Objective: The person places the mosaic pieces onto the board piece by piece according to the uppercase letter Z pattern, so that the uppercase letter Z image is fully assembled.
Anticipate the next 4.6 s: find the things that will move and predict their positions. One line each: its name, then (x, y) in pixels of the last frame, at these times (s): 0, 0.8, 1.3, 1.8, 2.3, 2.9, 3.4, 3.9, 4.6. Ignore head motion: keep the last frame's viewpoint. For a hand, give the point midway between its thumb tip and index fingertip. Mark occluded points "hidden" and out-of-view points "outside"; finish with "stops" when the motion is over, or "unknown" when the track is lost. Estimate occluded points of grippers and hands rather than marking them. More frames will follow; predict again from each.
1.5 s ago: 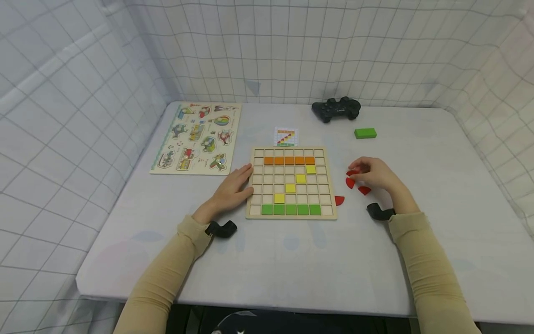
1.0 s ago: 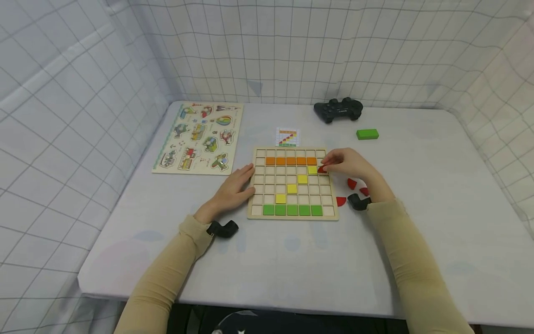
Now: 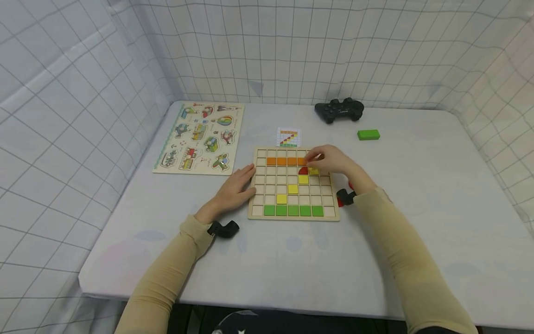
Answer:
red quarter-circle mosaic piece: (350, 186) (350, 186) (350, 186) (350, 186) (352, 183) (351, 179) (350, 179) (331, 172) (294, 173)
right hand: (298, 164) (333, 166) (337, 172) (340, 176) (339, 179) (340, 179) (338, 179) (322, 170) (286, 170)

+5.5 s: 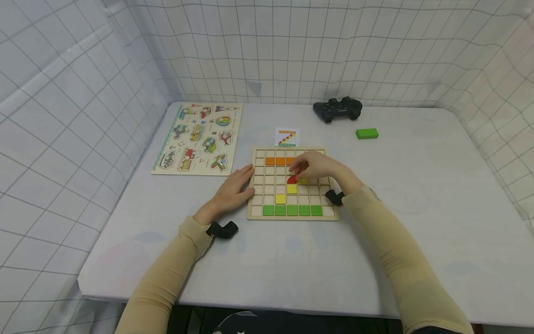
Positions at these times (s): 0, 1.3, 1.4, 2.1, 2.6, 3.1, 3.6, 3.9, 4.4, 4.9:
red quarter-circle mosaic piece: (340, 201) (340, 201) (340, 201) (340, 200) (341, 198) (342, 198) (331, 187) (317, 181) (287, 181) (279, 188)
right hand: (285, 176) (329, 192) (330, 193) (330, 200) (331, 199) (332, 199) (321, 190) (305, 183) (279, 179) (270, 185)

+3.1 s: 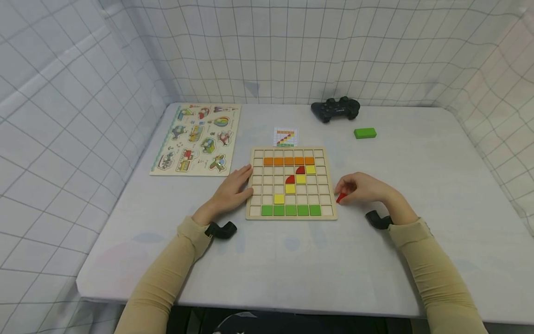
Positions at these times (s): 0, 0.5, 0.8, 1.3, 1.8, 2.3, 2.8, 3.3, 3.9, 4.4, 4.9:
red quarter-circle mosaic piece: (340, 198) (329, 187) (315, 180) (286, 181) (277, 188) stops
right hand: (330, 199) (320, 189) (303, 183) (278, 179) (268, 185) (271, 187) (277, 185) (305, 182) (337, 179) (352, 184) (355, 188)

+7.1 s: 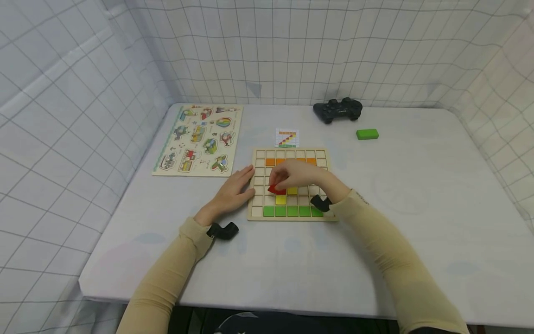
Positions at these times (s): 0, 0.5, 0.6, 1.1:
red quarter-circle mosaic piece: (274, 189) (270, 200) (270, 200) hidden
right hand: (266, 188) (261, 197) (261, 197) unknown

